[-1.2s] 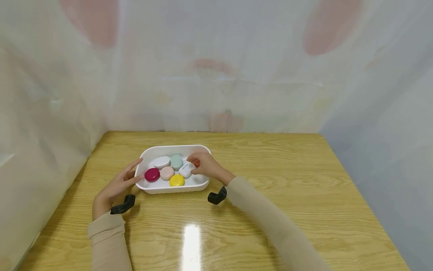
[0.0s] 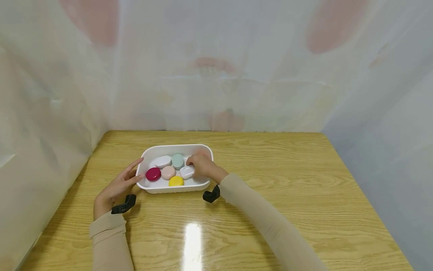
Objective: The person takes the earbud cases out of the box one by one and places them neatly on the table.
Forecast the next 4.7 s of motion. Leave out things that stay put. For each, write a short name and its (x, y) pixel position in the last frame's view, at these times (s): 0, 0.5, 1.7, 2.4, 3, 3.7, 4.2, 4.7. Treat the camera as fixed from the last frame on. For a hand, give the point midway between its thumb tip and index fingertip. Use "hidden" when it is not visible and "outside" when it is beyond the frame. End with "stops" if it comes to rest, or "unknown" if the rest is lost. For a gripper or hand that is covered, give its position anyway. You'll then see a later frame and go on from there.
white rectangular earbud case: (187, 172) (187, 169) (219, 157) (227, 158) stops
right hand: (188, 172) (185, 170) (221, 158) (229, 158) (227, 158) (230, 152) (211, 153) (188, 162)

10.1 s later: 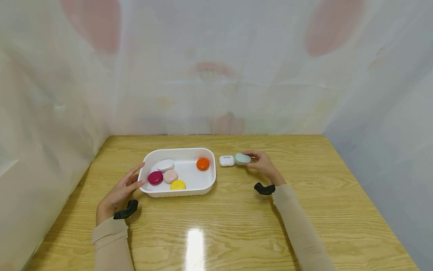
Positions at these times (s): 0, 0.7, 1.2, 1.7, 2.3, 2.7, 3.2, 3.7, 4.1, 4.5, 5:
right hand: (244, 159) (248, 160) (249, 159) (247, 153) (227, 155) (211, 162) (199, 169) (185, 179) (178, 184) stops

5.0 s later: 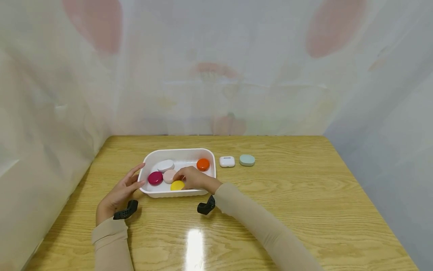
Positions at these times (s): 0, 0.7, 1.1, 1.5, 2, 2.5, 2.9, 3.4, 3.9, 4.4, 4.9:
yellow round earbud case: (177, 186) (178, 185) (177, 180) (180, 177) (192, 173) (208, 168) (221, 167) (225, 172) (228, 176) stops
right hand: (175, 186) (175, 186) (174, 182) (177, 179) (190, 175) (207, 169) (220, 168) (224, 173) (227, 177) stops

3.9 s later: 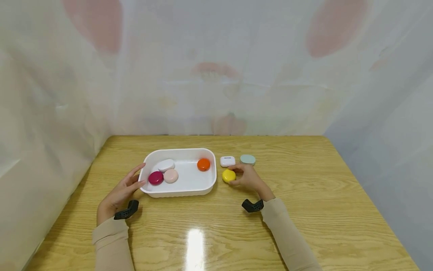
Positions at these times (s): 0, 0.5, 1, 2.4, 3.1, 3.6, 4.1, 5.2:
right hand: (227, 177) (228, 178) (229, 175) (194, 177) (175, 178) (171, 176) (167, 177) (168, 174)

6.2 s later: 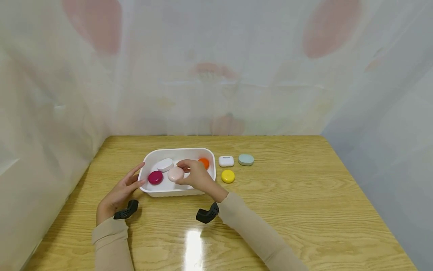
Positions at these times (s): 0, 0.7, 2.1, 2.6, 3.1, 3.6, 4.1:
pale pink round earbud case: (176, 175) (197, 174) (242, 171) (245, 173) (246, 176) stops
right hand: (174, 175) (196, 176) (242, 171) (245, 173) (247, 176) (247, 174) (237, 165)

